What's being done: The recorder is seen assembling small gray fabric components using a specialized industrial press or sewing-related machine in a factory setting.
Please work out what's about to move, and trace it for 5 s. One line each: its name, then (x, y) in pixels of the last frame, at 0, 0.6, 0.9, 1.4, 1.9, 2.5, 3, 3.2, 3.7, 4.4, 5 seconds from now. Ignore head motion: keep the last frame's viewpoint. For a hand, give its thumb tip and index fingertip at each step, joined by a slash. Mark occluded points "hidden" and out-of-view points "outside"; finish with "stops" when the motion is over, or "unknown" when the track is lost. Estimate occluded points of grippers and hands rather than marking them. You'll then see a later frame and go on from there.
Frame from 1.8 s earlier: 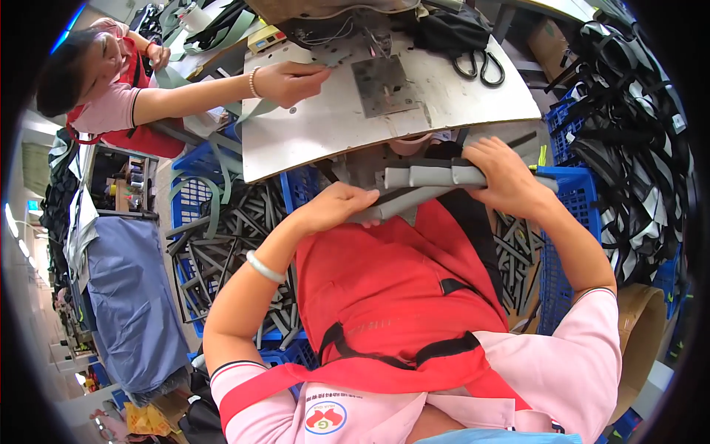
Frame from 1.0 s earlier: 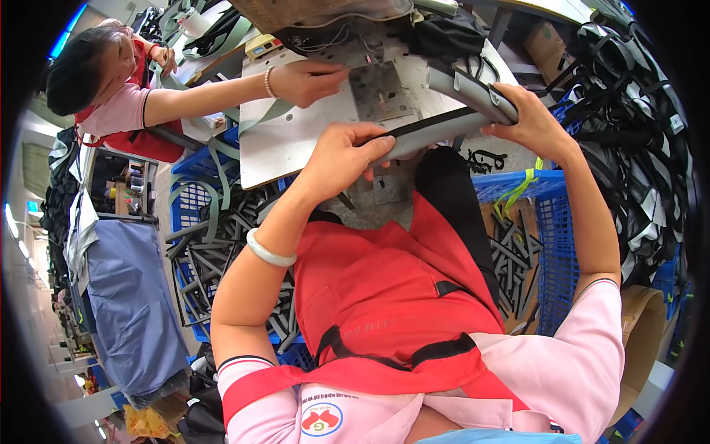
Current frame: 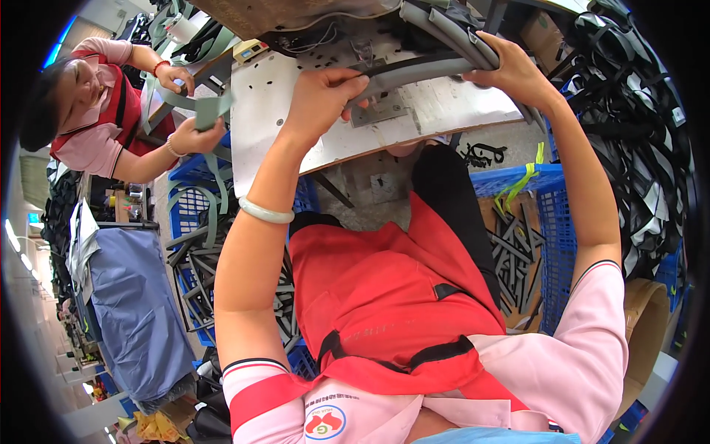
bundle of gray fabric strips: (472, 47) (511, 60) (532, 226) hidden hidden hidden hidden hidden hidden hidden hidden
gray strip with black edge: hidden (318, 101) (306, 157) (275, 224) (290, 252) (302, 241) (315, 239) (317, 236) (322, 233) stops
left hand: (367, 79)/(365, 81) (324, 87)/(329, 90) (306, 145)/(308, 146) (345, 166)/(343, 168) (362, 223)/(354, 224) (378, 236)/(369, 237) (384, 237)/(378, 238) (386, 236)/(381, 237) stops
right hand: (466, 74)/(469, 37) (499, 93)/(507, 66) (536, 229)/(548, 205) (440, 188)/(439, 181) (427, 197)/(424, 192) (429, 199)/(426, 194) (434, 196)/(430, 193) stops

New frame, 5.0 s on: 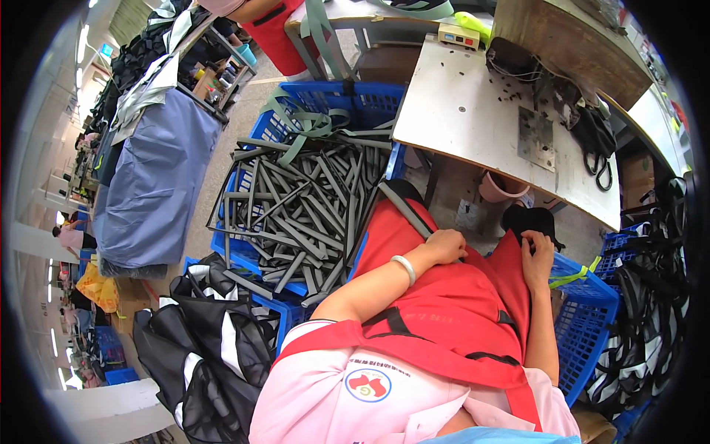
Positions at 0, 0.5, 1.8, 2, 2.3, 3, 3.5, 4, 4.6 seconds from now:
gray strip with black edge: (410, 214) (407, 215) (469, 261) (532, 285) (549, 278) (538, 283) (560, 262) (602, 182) (602, 165)
left hand: (465, 256)/(460, 253) (462, 260)/(457, 254) (521, 292)/(525, 283) (492, 249)/(493, 242) (497, 293)/(493, 296) (497, 271)/(497, 273) (499, 244)/(493, 243) (553, 152)/(545, 149) (549, 128)/(542, 129)
right hand: (527, 241)/(526, 236) (526, 242)/(526, 236) (476, 272)/(479, 250) (505, 283)/(500, 270) (561, 276)/(546, 276) (509, 285)/(510, 268) (529, 263)/(537, 250) (575, 178)/(584, 166) (572, 154)/(579, 136)

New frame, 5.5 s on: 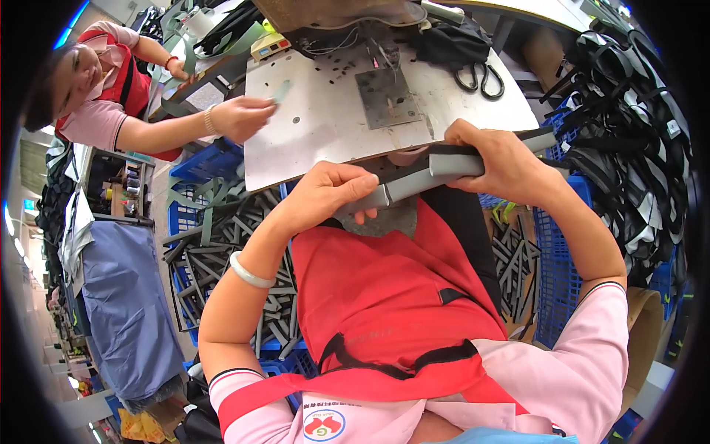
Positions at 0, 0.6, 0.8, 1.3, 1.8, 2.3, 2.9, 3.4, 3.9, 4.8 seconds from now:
gray strip with black edge: (488, 155) (500, 93) (498, 84) (488, 72) (442, 183) (486, 117) (477, 74) (471, 60) (448, 188) (498, 76)
left hand: (376, 179)/(381, 198) (394, 109)/(396, 114) (393, 94)/(394, 100) (388, 80)/(388, 83) (436, 134)/(426, 135) (382, 157)/(383, 161) (388, 90)/(384, 92) (379, 72)/(381, 79) (431, 131)/(428, 137) (371, 99)/(369, 99)
right hand: (458, 181)/(458, 152) (467, 112)/(462, 72) (465, 102)/(461, 61) (454, 87)/(452, 47) (395, 207)/(378, 197) (480, 149)/(478, 98) (477, 103)/(477, 54) (473, 86)/(474, 44) (392, 217)/(391, 211) (481, 103)/(485, 60)

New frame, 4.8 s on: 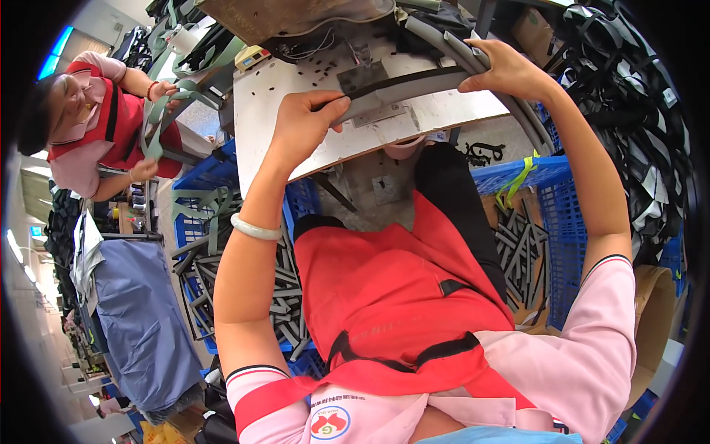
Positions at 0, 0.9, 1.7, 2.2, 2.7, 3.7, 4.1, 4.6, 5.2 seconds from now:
gray strip with black edge: (477, 60) (474, 46) (519, 79) hidden hidden hidden hidden hidden hidden
gray strip with black edge: hidden (342, 89) (313, 119) (425, 232) (468, 250) (464, 106) (449, 70) (445, 55) (415, 156)
left hand: (349, 99)/(349, 98) (343, 79)/(345, 80) (313, 116)/(319, 120) (442, 227)/(442, 223) (448, 251)/(449, 236) (386, 141)/(382, 137) (370, 88)/(372, 92) (363, 75)/(365, 78) (399, 124)/(396, 124)
right hand: (462, 89)/(463, 44) (454, 68)/(455, 27) (504, 101)/(502, 67) (473, 233)/(473, 203) (433, 269)/(424, 258) (435, 128)/(432, 109) (418, 84)/(408, 62) (411, 73)/(401, 50) (368, 206)/(364, 200)

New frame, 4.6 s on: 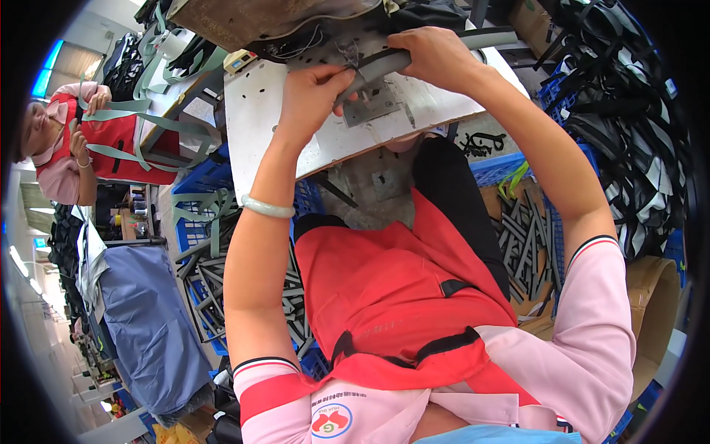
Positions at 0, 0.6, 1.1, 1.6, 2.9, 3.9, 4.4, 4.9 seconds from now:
gray strip with black edge: (438, 47) (411, 155) (463, 100) (480, 59) (448, 189) (453, 50) (448, 40) (445, 27)
left hand: (353, 73)/(355, 75) (393, 123)/(390, 123) (342, 145)/(349, 156) (355, 87)/(356, 88) (374, 131)/(383, 127) (345, 93)/(346, 98) (339, 85)/(342, 87) (335, 75)/(341, 79)
right hand: (404, 67)/(392, 43) (365, 208)/(361, 202) (445, 121)/(442, 83) (450, 76)/(453, 49) (395, 215)/(391, 203) (463, 82)/(465, 45) (456, 74)/(458, 31) (451, 60)/(451, 25)

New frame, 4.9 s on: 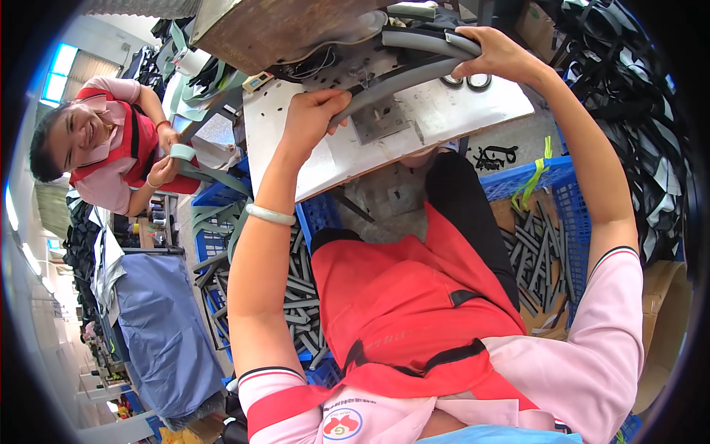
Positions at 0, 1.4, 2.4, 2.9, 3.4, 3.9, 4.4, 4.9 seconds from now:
gray strip with black edge: (449, 44) (525, 157) hidden hidden hidden hidden hidden hidden
gray strip with black edge: hidden (347, 159) (421, 215) (460, 246) (454, 242) (489, 231) (486, 230) (482, 232)
left hand: (348, 95)/(353, 99) (343, 153)/(345, 156) (398, 180)/(403, 184) (417, 238)/(416, 234) (413, 257)/(406, 261) (432, 267)/(430, 272) (428, 267)/(424, 274) (423, 273)/(419, 274)
right hand: (457, 77)/(455, 42) (525, 183)/(535, 161) (486, 220)/(486, 206) (441, 256)/(432, 243) (449, 282)/(444, 279) (430, 277)/(426, 258) (425, 279)/(422, 260) (430, 284)/(424, 261)

